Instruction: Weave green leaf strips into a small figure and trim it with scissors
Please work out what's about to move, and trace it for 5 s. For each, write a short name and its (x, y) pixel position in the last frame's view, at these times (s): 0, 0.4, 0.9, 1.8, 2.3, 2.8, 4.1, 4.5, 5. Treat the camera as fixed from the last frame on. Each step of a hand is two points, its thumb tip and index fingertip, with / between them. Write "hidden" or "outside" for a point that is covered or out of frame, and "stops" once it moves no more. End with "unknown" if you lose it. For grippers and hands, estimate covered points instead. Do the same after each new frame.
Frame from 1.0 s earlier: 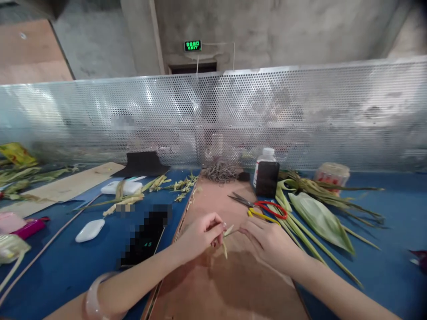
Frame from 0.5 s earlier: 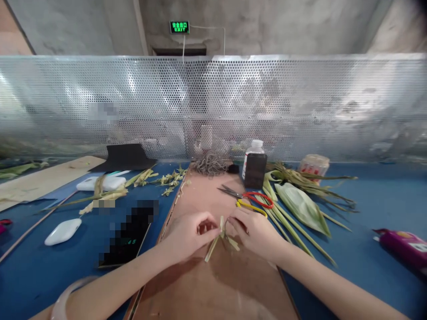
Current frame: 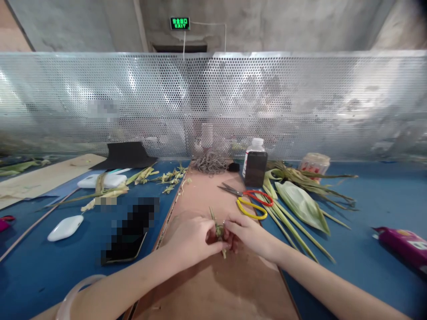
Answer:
small woven leaf figure: (220, 232) (220, 227) (219, 227) (215, 226) (207, 217) (203, 214) (198, 211) stops
scissors with red and yellow handles: (246, 199) (246, 199) (246, 199) (245, 197) (236, 207) (225, 235) (210, 226) (206, 225) (210, 227)
left hand: (226, 243)/(212, 243) (218, 231)/(216, 239) (215, 232)/(213, 236) (210, 231)/(211, 234) (200, 213)/(204, 210) (196, 212)/(199, 204) (192, 209)/(197, 200) (191, 207)/(196, 197) (191, 206)/(195, 197)
right hand: (225, 222)/(226, 236) (244, 205)/(244, 207) (248, 201)/(256, 200) (254, 205)/(254, 201) (227, 215)/(227, 222) (228, 227)/(223, 260) (216, 219)/(209, 249) (215, 219)/(206, 247) (218, 224)/(210, 255)

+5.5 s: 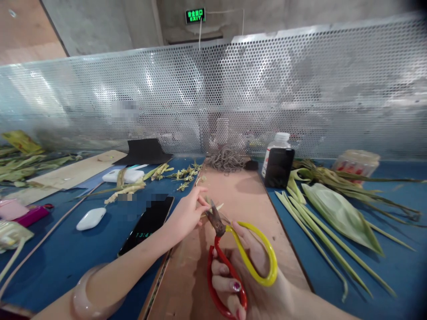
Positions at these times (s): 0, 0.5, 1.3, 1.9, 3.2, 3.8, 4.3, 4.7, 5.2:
small woven leaf figure: (213, 211) (214, 211) (214, 212) (214, 212) (216, 212) (219, 220) (220, 223) (220, 223) (225, 221)
scissors with red and yellow handles: (229, 243) (226, 242) (226, 241) (226, 242) (226, 242) (226, 242) (257, 224) (316, 174) (296, 185)
left hand: (208, 206)/(209, 192) (209, 208)/(211, 193) (209, 208)/(211, 198) (210, 208)/(211, 199) (211, 208)/(212, 203) (212, 209)/(212, 204) (195, 185)/(194, 180) unknown
right hand: (234, 223)/(220, 254) (234, 224)/(217, 250) (230, 224)/(220, 251) (229, 226)/(222, 255) (231, 227)/(219, 255) (230, 226)/(225, 257) (263, 203)/(259, 236) (327, 162)/(318, 181) (302, 172)/(293, 192)

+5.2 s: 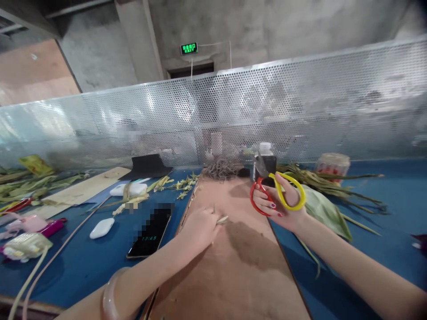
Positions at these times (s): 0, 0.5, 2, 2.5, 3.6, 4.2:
small woven leaf figure: (218, 220) (221, 225) (227, 219) (228, 220) (226, 225) (227, 226)
scissors with red and yellow handles: (271, 185) (260, 198) (245, 213) stops
left hand: (224, 223)/(218, 226) (219, 217)/(223, 219) (228, 226)/(224, 223) (223, 224)/(227, 222) (221, 223)/(219, 224) (221, 228)/(224, 230)
right hand: (275, 174)/(268, 190) (255, 187)/(250, 202) (227, 222)/(239, 211) (228, 222)/(240, 214) (228, 229)/(239, 220) (228, 230)/(237, 223)

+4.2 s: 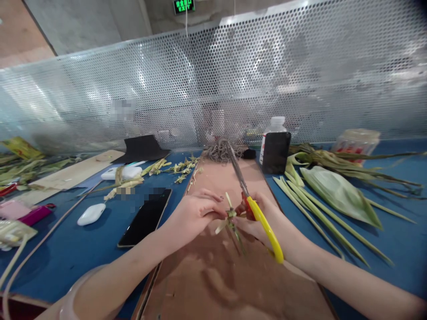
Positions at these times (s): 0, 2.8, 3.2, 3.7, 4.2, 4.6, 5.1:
small woven leaf figure: (231, 214) (218, 218) (217, 214) stops
scissors with red and yellow handles: (250, 201) (242, 251) (242, 247) (240, 241) stops
left hand: (223, 216)/(227, 218) (209, 215)/(211, 206) (213, 216)/(210, 204) (216, 215)/(211, 200) (217, 218)/(212, 202) stops
right hand: (231, 218)/(242, 210) (234, 242)/(233, 289) (233, 238)/(225, 283) (231, 229)/(223, 267) (229, 232)/(235, 262) (228, 233)/(234, 266) (228, 233)/(243, 272)

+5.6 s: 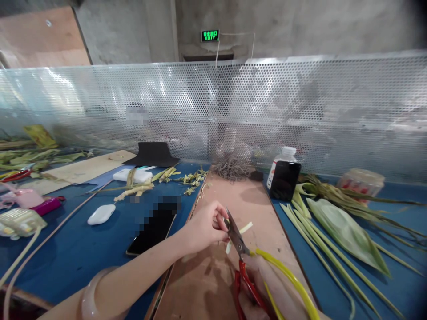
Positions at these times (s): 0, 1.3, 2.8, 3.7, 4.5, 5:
small woven leaf figure: (233, 234) (233, 234) hidden (234, 204) (243, 217) (241, 218)
scissors with red and yellow handles: (252, 265) (254, 264) (296, 207) (291, 237) (283, 249) (281, 250)
right hand: (238, 256)/(251, 297) (239, 256)/(248, 291) (284, 196)/(289, 222) (280, 247)/(284, 245) (272, 258)/(279, 257) (269, 257)/(277, 256)

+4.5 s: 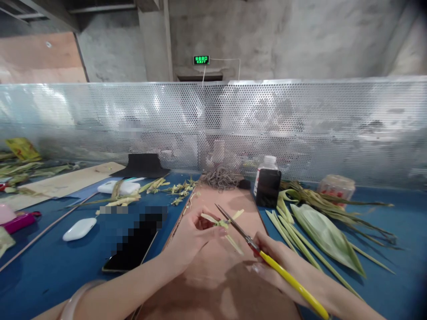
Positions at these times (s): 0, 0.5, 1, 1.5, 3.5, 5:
small woven leaf figure: (223, 224) (222, 225) (222, 224) (225, 230) (218, 235) (218, 235)
scissors with red and yellow handles: (263, 255) (262, 256) (262, 257) (264, 258) (267, 233) (272, 231)
left hand: (226, 230)/(218, 225) (225, 230)/(217, 228) (226, 230)/(217, 227) (226, 229)/(222, 232) (214, 220)/(215, 221) (189, 208)/(189, 214)
right hand: (252, 265)/(260, 264) (250, 265)/(258, 264) (250, 257)/(263, 267) (250, 253)/(259, 277) (254, 235)/(258, 238) (257, 231)/(265, 234)

